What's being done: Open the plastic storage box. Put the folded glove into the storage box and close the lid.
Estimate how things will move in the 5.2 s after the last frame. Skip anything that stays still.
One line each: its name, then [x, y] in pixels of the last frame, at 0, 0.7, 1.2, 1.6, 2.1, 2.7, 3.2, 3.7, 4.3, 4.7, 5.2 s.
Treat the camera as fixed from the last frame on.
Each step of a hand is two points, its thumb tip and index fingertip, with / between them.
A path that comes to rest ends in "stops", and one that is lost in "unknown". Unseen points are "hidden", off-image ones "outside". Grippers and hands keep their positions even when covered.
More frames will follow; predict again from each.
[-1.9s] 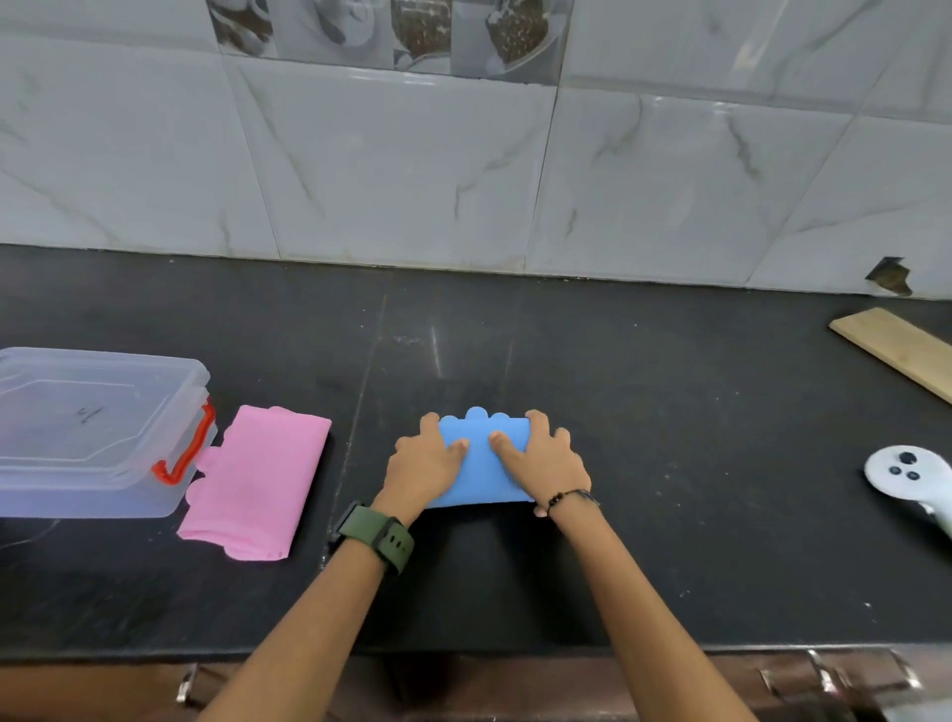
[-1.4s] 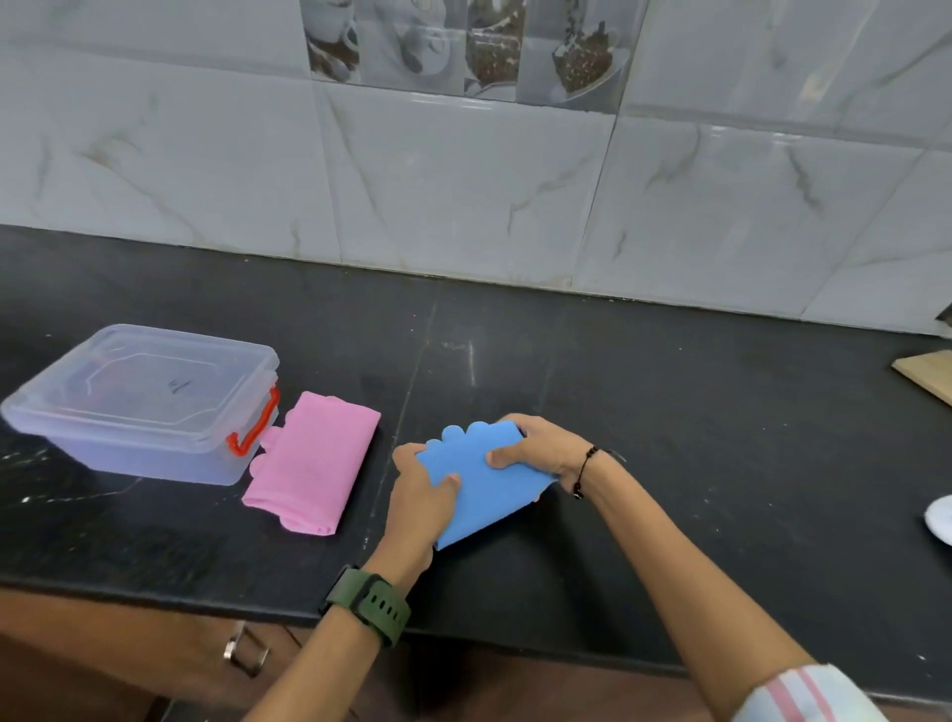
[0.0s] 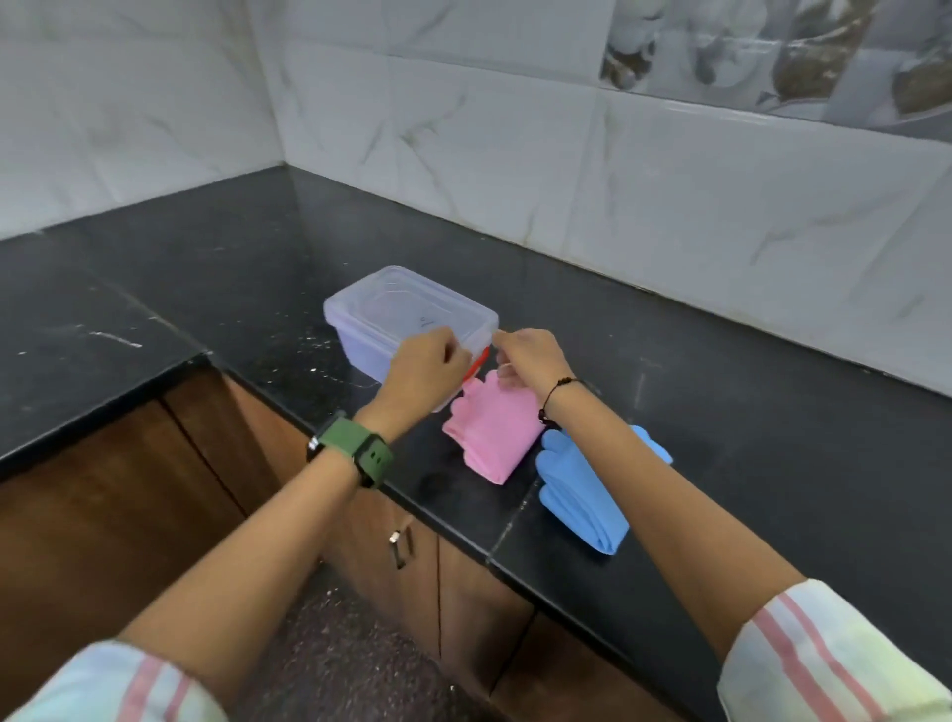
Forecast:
folded blue glove: [592, 491] [592, 491] [592, 491] [592, 491] [592, 491] [592, 491] [592, 491] [592, 491] [592, 491] [592, 491] [605, 474]
clear plastic storage box with red handles: [405, 339] [419, 347] [421, 311] [639, 357] [818, 520] [815, 513] stops
clear plastic box lid: [411, 313] [419, 317] [422, 279] [653, 317] [833, 482] [828, 473] [874, 583] [774, 659] [748, 654] stops
left hand: [460, 346]/[454, 364] [348, 298]/[350, 306] [354, 266]/[334, 258] [567, 286]/[553, 278] [722, 435]/[711, 439] [726, 429]/[710, 432] [714, 510]/[701, 521] [618, 546]/[654, 572] [584, 549]/[626, 567] [588, 495]/[597, 495] [590, 486]/[553, 508]
right hand: [494, 338]/[495, 355] [478, 354]/[478, 351] [494, 312]/[499, 308] [751, 376]/[756, 370] outside outside outside outside outside [743, 483]/[716, 467] [621, 445]/[650, 439]

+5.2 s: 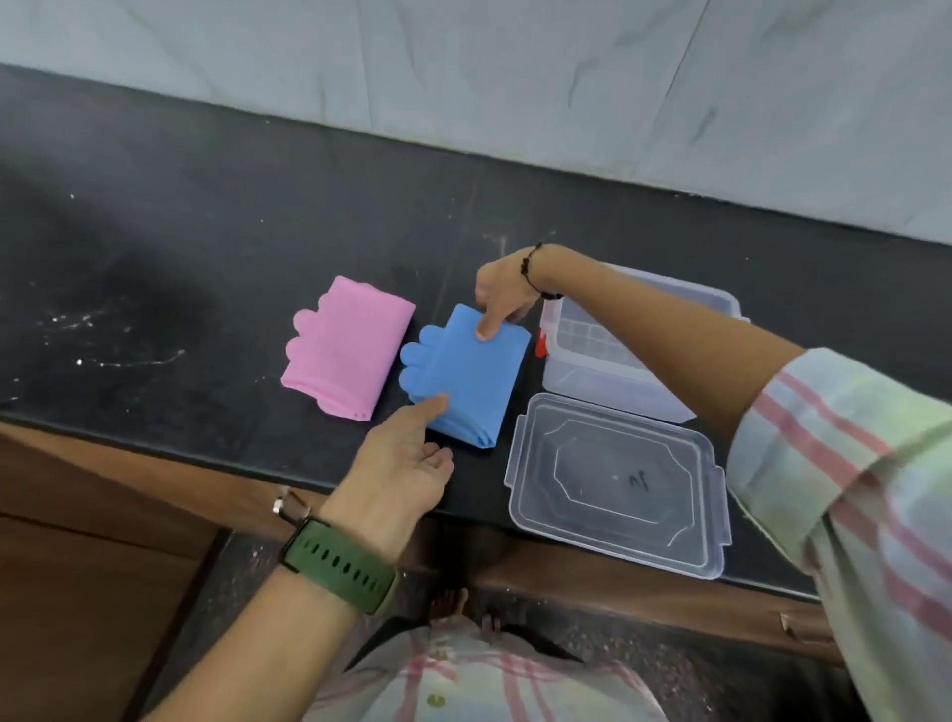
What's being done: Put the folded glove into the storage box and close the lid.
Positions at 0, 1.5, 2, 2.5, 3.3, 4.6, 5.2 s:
folded blue glove: [467, 375] [666, 302] [654, 325] [635, 342] [633, 378] stops
folded pink glove: [348, 347] [348, 347] [348, 347] [348, 347] [348, 347] [422, 246] [655, 310]
left hand: [453, 396]/[428, 424] [604, 295]/[613, 290] [605, 299]/[619, 302] [599, 317]/[597, 327] [331, 298]/[327, 299] [401, 266]/[396, 233] [622, 306]/[633, 297]
right hand: [478, 338]/[503, 324] [697, 316]/[692, 317] [677, 342]/[677, 345] [670, 360]/[676, 359] [422, 239]/[454, 240] [439, 232]/[433, 229] [696, 332]/[702, 331]

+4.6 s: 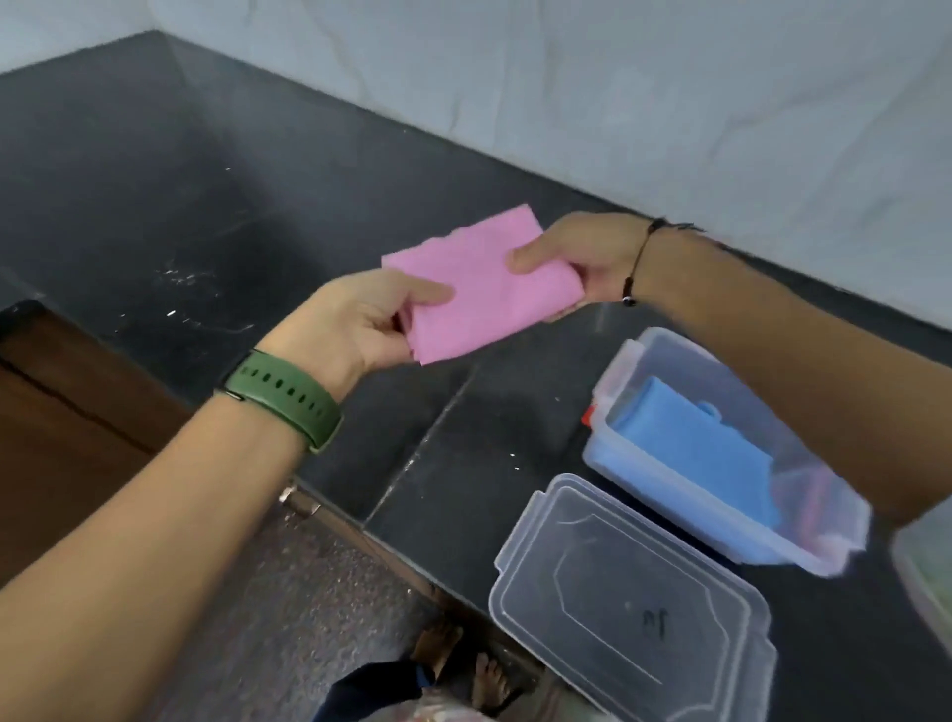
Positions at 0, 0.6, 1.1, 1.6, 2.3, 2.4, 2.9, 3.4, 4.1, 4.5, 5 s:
folded pink glove: [482, 284] [741, 425] [713, 444] stops
clear plastic box lid: [632, 610] [632, 610] [632, 610] [632, 610] [627, 612] [625, 614] [684, 640] [748, 465] [727, 428] [721, 433] [627, 423]
left hand: [452, 301]/[459, 265] [695, 408]/[714, 399] [678, 402]/[689, 363] [653, 412]/[679, 409] [503, 546]/[523, 542] [498, 547]/[523, 543] [560, 533]/[555, 537] [640, 331]/[624, 352] [663, 320]/[641, 346] [647, 327]/[632, 351] [549, 328]/[536, 347]
right hand: [505, 273]/[501, 268] [787, 469]/[796, 469] [772, 454]/[796, 476] [825, 461]/[807, 427] outside/[720, 692] outside/[722, 696] outside [892, 488]/[910, 542] [876, 442]/[859, 461] [866, 451]/[839, 481] [760, 417]/[750, 447]

